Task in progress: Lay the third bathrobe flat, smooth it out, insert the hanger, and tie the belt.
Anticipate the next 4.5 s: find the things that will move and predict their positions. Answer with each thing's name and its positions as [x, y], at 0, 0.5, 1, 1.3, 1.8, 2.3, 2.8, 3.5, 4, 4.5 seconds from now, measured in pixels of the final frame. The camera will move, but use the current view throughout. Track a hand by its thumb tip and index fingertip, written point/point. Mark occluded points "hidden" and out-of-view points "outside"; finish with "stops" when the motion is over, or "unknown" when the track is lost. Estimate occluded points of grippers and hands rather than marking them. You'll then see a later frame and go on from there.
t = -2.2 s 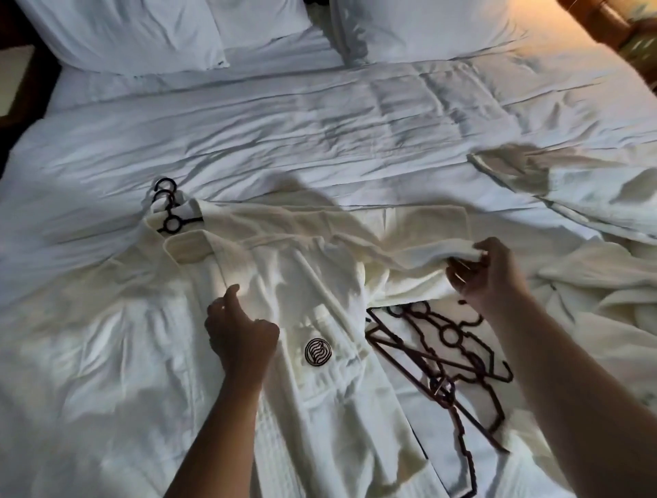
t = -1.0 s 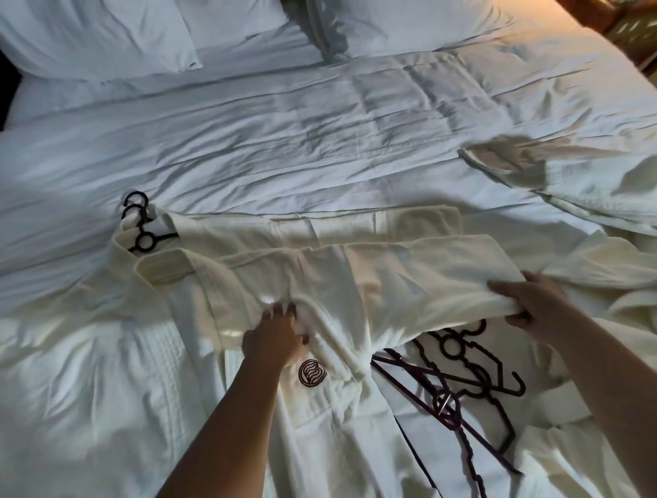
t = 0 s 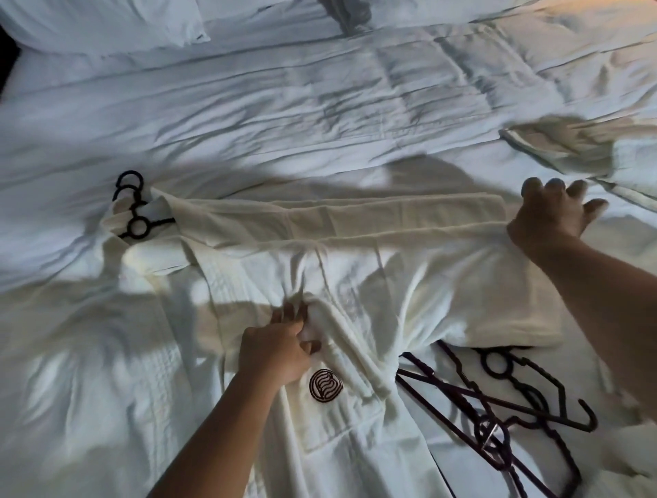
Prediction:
white bathrobe with chest logo: [226, 370] [206, 390] [235, 364] [228, 364] [225, 373] [228, 369] [233, 400] outside outside outside
left hand: [317, 335]/[307, 296] [317, 336]/[306, 296] [227, 265]/[222, 276] [207, 251]/[213, 263] [208, 273]/[212, 280] [205, 243]/[207, 264] [215, 315]/[220, 330] outside outside outside
right hand: [530, 226]/[532, 203] [356, 238]/[363, 251] [360, 234]/[367, 239] [355, 235]/[365, 240] [355, 234]/[366, 240] [357, 234]/[367, 240] [351, 233]/[361, 228] outside outside outside

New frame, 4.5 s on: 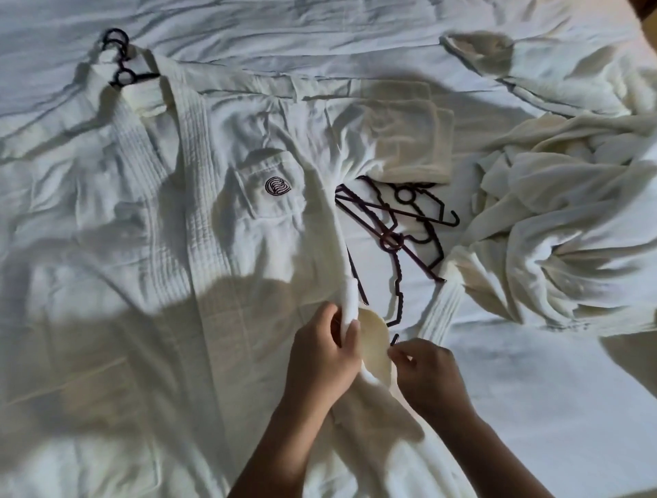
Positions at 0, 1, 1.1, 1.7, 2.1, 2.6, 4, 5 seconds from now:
white bathrobe with chest logo: [205, 287] [206, 292] [209, 292] [210, 290] [213, 296] [211, 295] [216, 277] [216, 277]
white bathrobe belt: [375, 344] [406, 307] [409, 346] [420, 370] [464, 283] [458, 335] [467, 332] [434, 308]
left hand: [352, 320]/[343, 323] [359, 376]/[353, 337] [362, 380]/[354, 342] [375, 398]/[374, 356] [373, 394]/[375, 353] [382, 394]/[377, 354] [380, 392]/[380, 359] [322, 260]/[300, 208]
right hand: [398, 352]/[397, 361] [401, 320]/[399, 305] [408, 388]/[393, 359] [442, 390]/[433, 383] [468, 318]/[441, 307] [453, 340]/[455, 363] [500, 393]/[491, 334] [424, 238]/[420, 200]

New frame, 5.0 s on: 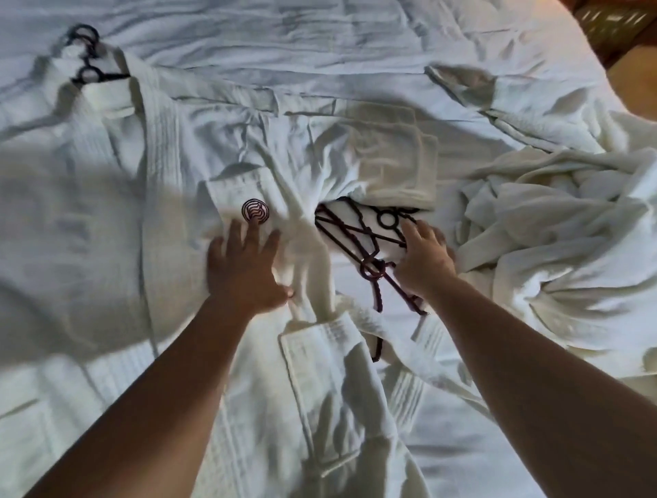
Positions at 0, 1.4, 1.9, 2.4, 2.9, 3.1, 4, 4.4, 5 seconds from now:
white bathrobe with chest logo: [174, 298] [174, 298] [174, 298] [174, 298] [190, 239] [182, 234] [176, 225] [174, 225] [187, 246]
dark plastic hanger: [380, 232] [422, 247] [293, 203] [202, 125] [148, 129] [115, 110] [125, 108] stops
left hand: [296, 285]/[275, 226] [303, 282]/[282, 228] [183, 241]/[194, 231] [46, 162]/[39, 144] [70, 113]/[73, 127] [68, 114]/[75, 122] [76, 121]/[70, 113] [104, 134]/[95, 143] [130, 143]/[131, 151]
right hand: [407, 265]/[404, 224] [477, 267]/[478, 296] [320, 203]/[328, 234] [207, 105]/[222, 125] [146, 103]/[161, 114] [119, 123]/[135, 125] [117, 136]/[110, 141] [161, 139]/[177, 113] [158, 151]/[172, 125]

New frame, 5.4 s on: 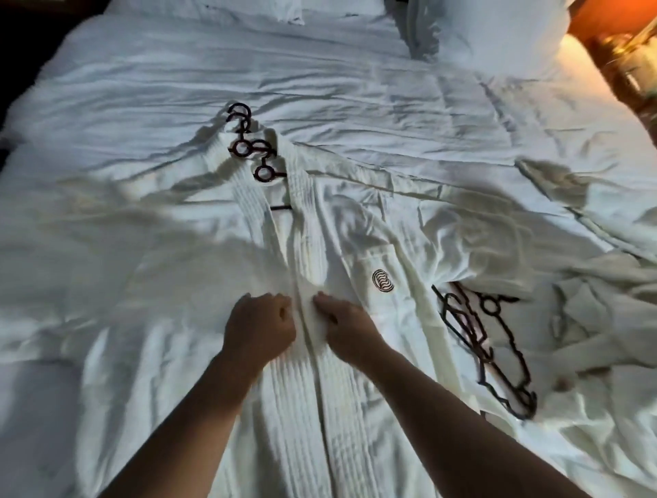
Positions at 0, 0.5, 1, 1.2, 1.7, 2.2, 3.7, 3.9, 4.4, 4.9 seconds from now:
white bathrobe with chest logo: [303, 339] [331, 431] [292, 453] stops
white bathrobe belt: hidden [537, 455] outside outside outside hidden hidden outside hidden hidden
left hand: [286, 319]/[288, 319] [356, 462]/[318, 399] outside/[303, 459] outside outside unknown
right hand: [333, 325]/[318, 310] [497, 457]/[485, 467] [591, 474]/[571, 445] outside outside/[386, 497] outside outside outside unknown

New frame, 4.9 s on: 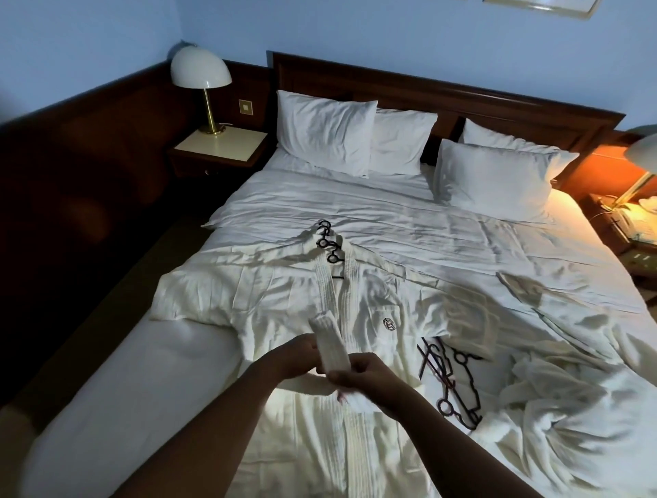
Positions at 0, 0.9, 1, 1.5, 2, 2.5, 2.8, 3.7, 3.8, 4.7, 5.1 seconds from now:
white bathrobe belt: [331, 365] [344, 355] [342, 356] [343, 337] [327, 375] [329, 381] [339, 369] [344, 360] [349, 356] [337, 361] [332, 370]
left hand: [326, 362]/[329, 366] [332, 376]/[326, 349] [331, 374]/[332, 352] [318, 327]/[330, 319] [238, 352]/[240, 348] [235, 345]/[242, 341] [280, 336]/[287, 344] [329, 353]/[337, 334] [340, 369]/[346, 345] [340, 316]/[345, 331] [288, 325]/[283, 336]
right hand: [327, 376]/[328, 378] [353, 344]/[349, 350] [351, 347]/[348, 351] [352, 330]/[350, 329] [411, 371]/[407, 373] [412, 384]/[413, 385] [411, 358]/[418, 356] [360, 322]/[362, 317] [358, 324]/[354, 325] [347, 354]/[335, 336] [382, 368]/[383, 371]

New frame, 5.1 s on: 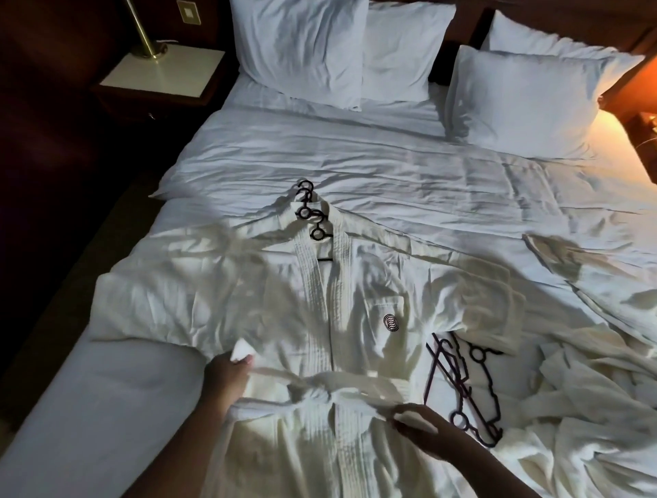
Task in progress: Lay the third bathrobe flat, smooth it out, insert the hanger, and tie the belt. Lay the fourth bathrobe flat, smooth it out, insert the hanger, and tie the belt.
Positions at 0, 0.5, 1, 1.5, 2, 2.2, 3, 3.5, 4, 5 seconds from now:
white bathrobe with chest logo: [323, 359] [323, 359] [323, 373] [323, 383] [325, 379] [327, 370] [317, 362] [305, 325] stops
white bathrobe belt: [320, 393] [314, 381] stops
crumpled white bathrobe: [595, 416] [595, 416] [595, 416] [595, 416] [595, 416] [595, 416] [595, 416] [595, 416] [595, 416] outside
left hand: [256, 356]/[251, 373] [241, 365]/[233, 368] [226, 492]/[202, 482] outside outside outside outside outside outside outside
right hand: [383, 425]/[385, 422] [424, 397]/[431, 388] outside outside outside outside outside outside outside outside

